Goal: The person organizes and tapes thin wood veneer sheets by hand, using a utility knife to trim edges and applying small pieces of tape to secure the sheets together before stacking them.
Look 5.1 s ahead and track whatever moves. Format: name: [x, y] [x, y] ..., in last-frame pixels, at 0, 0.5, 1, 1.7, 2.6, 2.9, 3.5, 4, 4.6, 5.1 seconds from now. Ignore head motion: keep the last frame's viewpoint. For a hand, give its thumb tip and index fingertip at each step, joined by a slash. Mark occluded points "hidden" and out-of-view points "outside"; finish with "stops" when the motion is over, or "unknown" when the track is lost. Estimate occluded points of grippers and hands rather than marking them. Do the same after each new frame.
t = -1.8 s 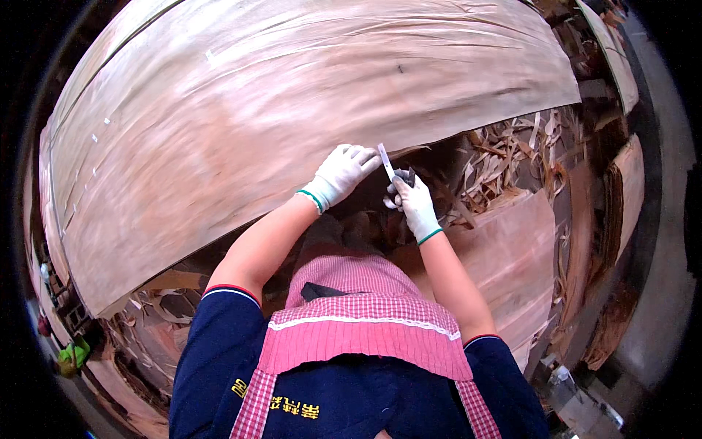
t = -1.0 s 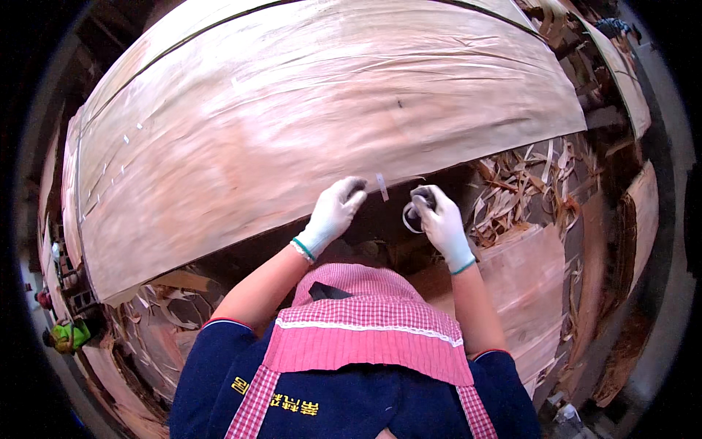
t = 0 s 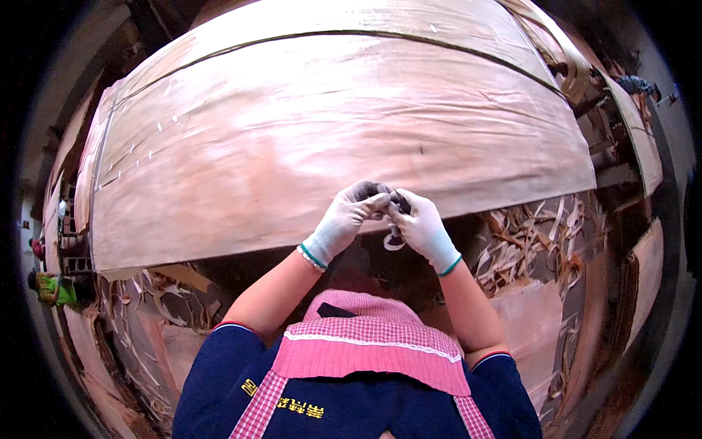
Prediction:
dark utility knife: [399, 202] [398, 163] [460, 119] [540, 147] [508, 152] [503, 146] [544, 129] [554, 127] hidden hidden
small roll of white tape: [395, 209] [383, 142] [467, 107] [539, 140] [495, 133] [492, 126] [536, 113] [545, 110] [552, 114] [556, 118]
left hand: [383, 196]/[389, 195] [365, 125]/[365, 128] [380, 89]/[378, 83] [505, 131]/[500, 126] [471, 95]/[467, 94] [468, 86]/[465, 80] [509, 99]/[510, 88] [536, 107]/[534, 99] [556, 114]/[555, 105] [561, 111]/[560, 105]
right hand: [385, 205]/[385, 209] [380, 135]/[379, 142] [454, 99]/[464, 87] [530, 135]/[538, 108] [490, 128]/[491, 132] [488, 120]/[488, 125] [533, 108]/[534, 112] [543, 108]/[546, 112] [551, 113]/[552, 116] [561, 119]/[562, 125]

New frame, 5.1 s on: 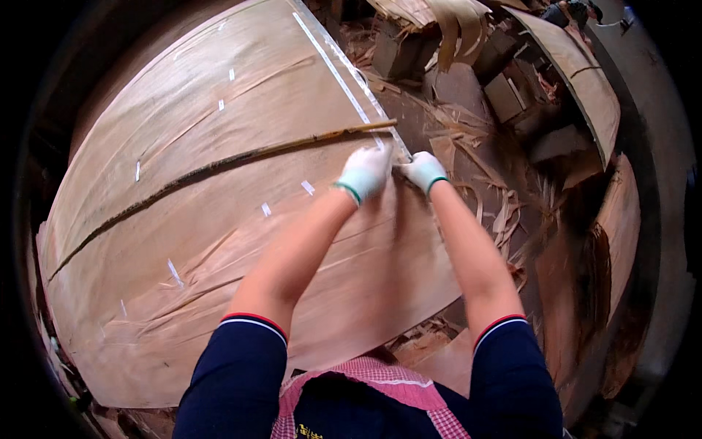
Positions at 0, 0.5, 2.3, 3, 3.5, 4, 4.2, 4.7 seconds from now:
large taped veneer sheet: [203, 206] [203, 206] [151, 231] [199, 221] [209, 200] stops
long thin wooden stick: [186, 180] [186, 180] [186, 180] [186, 180] [186, 180] [186, 180] [186, 180] [160, 149]
narrow veneer strip: hidden hidden [242, 324] [312, 340] stops
dark utility knife: hidden hidden hidden [532, 304] [574, 265] [540, 166] [518, 127] [459, 52]
small roll of white tape: [404, 165] [468, 288] hidden [530, 276] [576, 245] hidden hidden hidden
left hand: [394, 165]/[395, 147] [275, 294]/[273, 279] [305, 360]/[305, 356] [415, 380]/[415, 358] [545, 257]/[541, 241] [434, 85]/[422, 87] [431, 71]/[416, 72] [366, 87]/[347, 98]
right hand: [410, 166]/[421, 169] [462, 290]/[473, 276] [590, 73]/[574, 65] [535, 263]/[534, 258] [579, 236]/[572, 234] [540, 124]/[536, 130] [538, 122]/[536, 130] [442, 48]/[441, 53]

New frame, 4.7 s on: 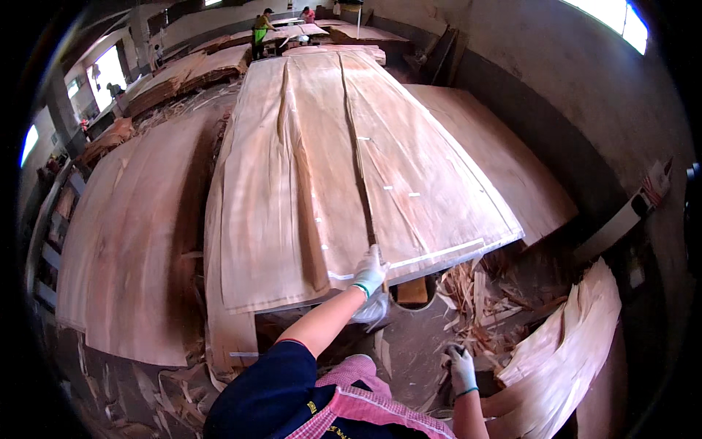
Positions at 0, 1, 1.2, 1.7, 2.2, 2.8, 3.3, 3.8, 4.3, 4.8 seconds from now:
large taped veneer sheet: [335, 159] [335, 159] [335, 159] [343, 182] [363, 161] [373, 154] [375, 153] [405, 158] [425, 157] [463, 150]
long thin wooden stick: [354, 137] [307, 186] [307, 181] [316, 189] [307, 148] [313, 132] [319, 118] [396, 121] [543, 220] [543, 220]
dark utility knife: [450, 368] [459, 287] [458, 290] [448, 290] [346, 241] [438, 253] [401, 240] [427, 235] [529, 194] [574, 171]
left hand: [386, 262]/[375, 246] [324, 282]/[316, 284] [332, 300]/[323, 306] [236, 302]/[239, 306] [325, 274]/[314, 264] [372, 297]/[378, 300] [364, 292]/[363, 300] [452, 272]/[446, 271] [484, 247]/[487, 245] [522, 229]/[521, 229]
right hand: [450, 348]/[446, 348] [447, 273]/[439, 269] [443, 273]/[436, 272] [428, 283]/[422, 283] [321, 226]/[322, 229] [418, 237]/[417, 240] [389, 245]/[397, 240] [418, 229]/[421, 230] [522, 174]/[518, 179] [569, 170]/[567, 173]

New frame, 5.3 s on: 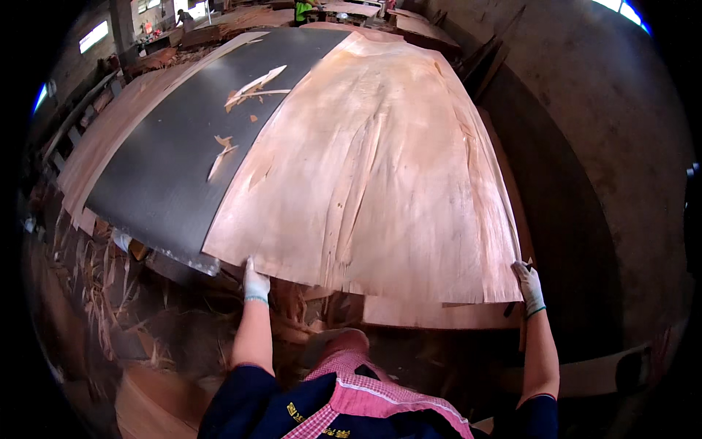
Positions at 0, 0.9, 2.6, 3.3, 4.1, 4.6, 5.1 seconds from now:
large taped veneer sheet: [367, 165] [457, 201] [438, 233] [444, 222] [435, 253] [449, 271] [455, 278]
dark utility knife: [529, 267] [549, 269] [529, 280] [527, 290] [527, 287] [519, 289] [517, 296]
thin torn veneer scrap: [356, 198] [434, 227] [453, 270] [449, 270] hidden hidden hidden
left hand: [250, 256]/[258, 250] [341, 269]/[342, 266] [367, 309]/[366, 303] [375, 307]/[368, 306] [382, 309]/[380, 309] [379, 311]/[375, 314] [380, 315]/[375, 317]
right hand: [516, 263]/[512, 266] [541, 267]/[541, 269] [524, 280]/[527, 277] [522, 288]/[527, 285] [525, 286]/[530, 282] [511, 292]/[514, 291] [514, 296]/[517, 296]

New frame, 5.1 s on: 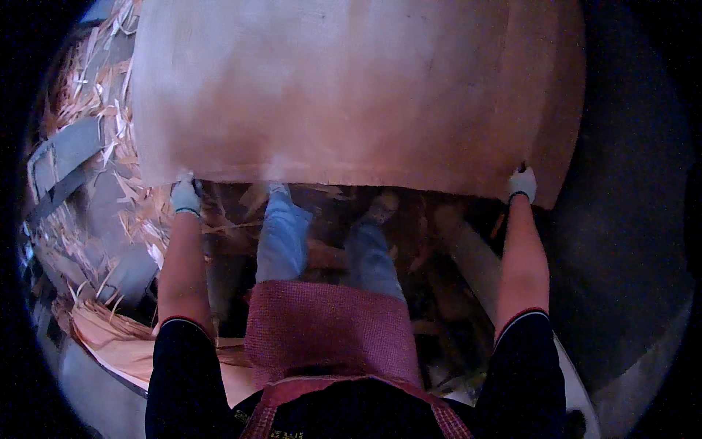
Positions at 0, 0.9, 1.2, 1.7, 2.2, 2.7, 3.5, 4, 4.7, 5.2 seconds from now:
large taped veneer sheet: [356, 82] [354, 58] stops
dark utility knife: [521, 169] [337, 177] [328, 179] [372, 180] [489, 212] [526, 281] [530, 268] [208, 269] [171, 333] hidden
thin torn veneer scrap: hidden [294, 82] [291, 79] [103, 174] hidden hidden hidden hidden hidden hidden
left hand: [194, 176]/[190, 177] [281, 98]/[274, 98] [315, 111]/[315, 111] [151, 211]/[143, 200] [292, 209]/[280, 183] [316, 179]/[309, 148] [243, 278]/[227, 263] [158, 279]/[168, 248] [124, 392]/[126, 375] [88, 384]/[87, 378]
right hand: [515, 166]/[523, 167] [318, 182]/[318, 175] [327, 180]/[328, 173] [380, 184]/[384, 179] [486, 215]/[496, 209] [525, 277]/[532, 278] [529, 264]/[534, 267] [170, 259]/[196, 259] [81, 281]/[99, 262] unknown

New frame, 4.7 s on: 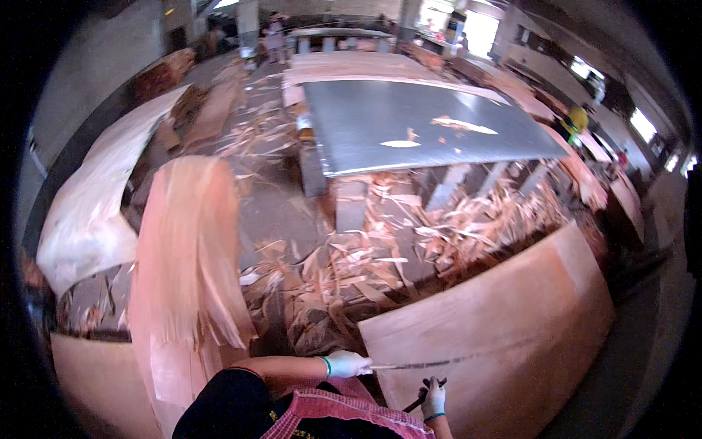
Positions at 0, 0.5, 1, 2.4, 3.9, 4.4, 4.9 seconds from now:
long thin wooden stick: [483, 353] [425, 208] [345, 97] [348, 55] stops
narrow veneer strip: [400, 79] [400, 79] [400, 79] [400, 79] [353, 111] [352, 109] [343, 105]
dark utility knife: [419, 401] [378, 289] [309, 180] [335, 109] [299, 98] [298, 103] [324, 89]
left hand: [372, 372]/[365, 369] [290, 277]/[293, 279] [278, 168]/[280, 165] [271, 92]/[271, 97] [276, 74]/[279, 77] [294, 88]/[295, 91] [280, 87]/[280, 89]
right hand: [434, 375]/[431, 377] [398, 256]/[395, 261] [317, 161]/[315, 161] [345, 96]/[349, 102] [307, 93]/[308, 94] [297, 101]/[300, 103] [320, 85]/[326, 91]

